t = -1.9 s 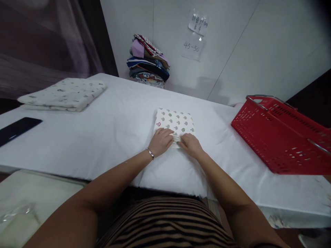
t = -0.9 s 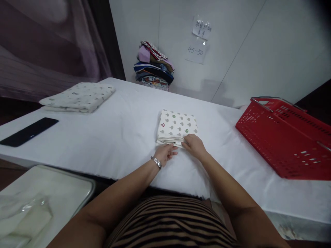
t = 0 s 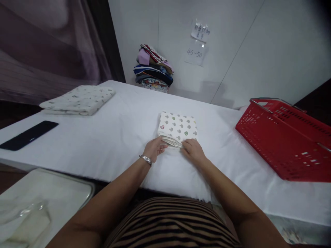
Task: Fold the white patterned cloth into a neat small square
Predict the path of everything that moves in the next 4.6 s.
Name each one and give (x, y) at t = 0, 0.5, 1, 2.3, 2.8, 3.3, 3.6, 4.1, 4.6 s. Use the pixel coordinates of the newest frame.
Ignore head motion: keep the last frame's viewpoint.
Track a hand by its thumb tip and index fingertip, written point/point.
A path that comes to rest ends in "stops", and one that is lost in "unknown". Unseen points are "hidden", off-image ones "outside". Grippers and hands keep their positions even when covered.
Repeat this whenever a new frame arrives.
left hand: (163, 136)/(163, 139) (163, 132)/(160, 136) (165, 141)/(159, 136) (159, 140)/(160, 140) (159, 138)/(160, 141) (158, 138)/(160, 140) (158, 137)/(160, 141) (163, 126)/(160, 131) (166, 125)/(163, 129)
right hand: (182, 149)/(181, 144) (182, 149)/(180, 143) (181, 149)/(180, 144) (167, 141)/(167, 141) (169, 138)/(167, 139) (165, 138)/(162, 139) (164, 139)/(161, 140) (161, 140)/(160, 142) (160, 142)/(158, 144)

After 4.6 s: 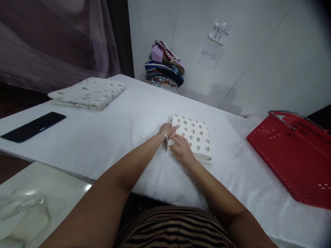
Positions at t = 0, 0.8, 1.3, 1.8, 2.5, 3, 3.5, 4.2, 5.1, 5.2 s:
left hand: (178, 128)/(174, 132) (173, 147)/(172, 145) (177, 147)/(180, 149) (180, 147)/(178, 150) (178, 148)/(180, 149) (178, 145)/(180, 147) (180, 148)/(183, 148) (186, 150)/(186, 152) (179, 150)/(179, 147) (176, 149)/(176, 148)
right hand: (173, 148)/(169, 149) (190, 152)/(186, 149) stops

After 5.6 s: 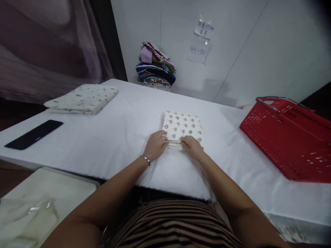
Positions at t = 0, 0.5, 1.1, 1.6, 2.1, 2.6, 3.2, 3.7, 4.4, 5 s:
left hand: (167, 143)/(167, 142) (169, 143)/(169, 142) (172, 142)/(175, 141) (175, 142)/(175, 145) (176, 142)/(176, 145) (178, 142)/(178, 144) (176, 144)/(177, 147) (177, 145)/(179, 143) (178, 146)/(178, 146) (177, 146)/(178, 146)
right hand: (182, 142)/(180, 143) (181, 143)/(179, 143) (182, 144)/(179, 144) (182, 144)/(180, 143) (187, 143)/(182, 144) (184, 144)/(181, 144) (184, 145)/(182, 147) (185, 146)/(181, 142) (198, 148)/(194, 145) (206, 145)/(206, 148)

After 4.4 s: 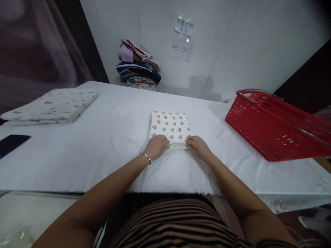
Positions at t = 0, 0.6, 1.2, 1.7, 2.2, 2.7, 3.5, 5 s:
left hand: (168, 146)/(168, 145) (168, 146)/(168, 145) (167, 145)/(169, 145) (168, 145)/(170, 144) (187, 143)/(186, 146) (189, 142)/(189, 142) (189, 140)/(192, 137) (190, 143)/(191, 141)
right hand: (188, 145)/(184, 143) (195, 141)/(196, 144) (195, 145)/(193, 142) (194, 144)/(192, 141) (195, 145)/(193, 144) (194, 144)/(192, 143) stops

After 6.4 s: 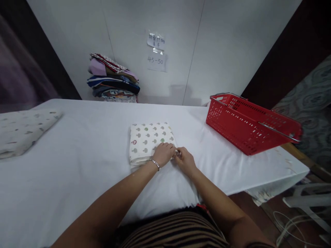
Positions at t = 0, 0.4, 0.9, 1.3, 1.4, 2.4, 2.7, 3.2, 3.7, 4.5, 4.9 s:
left hand: (175, 152)/(174, 151) (175, 152)/(174, 150) (174, 151)/(176, 147) (152, 153)/(151, 149) (147, 154)/(146, 149) (135, 156)/(133, 153) (134, 151)/(128, 144) (146, 150)/(145, 142) (146, 139)/(143, 133) (145, 137)/(141, 131) (137, 137)/(130, 133)
right hand: (176, 156)/(175, 151) (177, 155)/(175, 151) (175, 153)/(176, 152) (178, 154)/(176, 150) (178, 154)/(176, 150) (179, 156)/(176, 150) (179, 157)/(175, 152) (154, 138)/(157, 128) (159, 138)/(163, 130) (153, 132)/(157, 125) (164, 130)/(167, 125)

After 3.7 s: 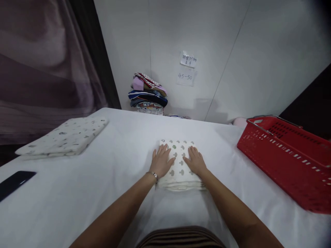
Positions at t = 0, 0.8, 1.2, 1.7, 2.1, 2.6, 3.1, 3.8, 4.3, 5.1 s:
white cloth with tree pattern: (179, 163) (179, 163) (179, 163) (180, 162) (170, 154) stops
left hand: (173, 159)/(171, 151) (172, 155)/(168, 147) (164, 153)/(158, 147) (167, 155)/(163, 156) (157, 143)/(152, 140) (146, 160)/(147, 158) (165, 168)/(166, 169) (167, 168)/(169, 169) stops
right hand: (184, 158)/(189, 148) (179, 150)/(183, 142) (191, 149)/(194, 143) (197, 163)/(202, 156) (184, 159)/(193, 152) (188, 176)/(187, 172) (178, 173)/(177, 173) (179, 171)/(177, 172) (176, 170)/(175, 170) (173, 172)/(174, 171)

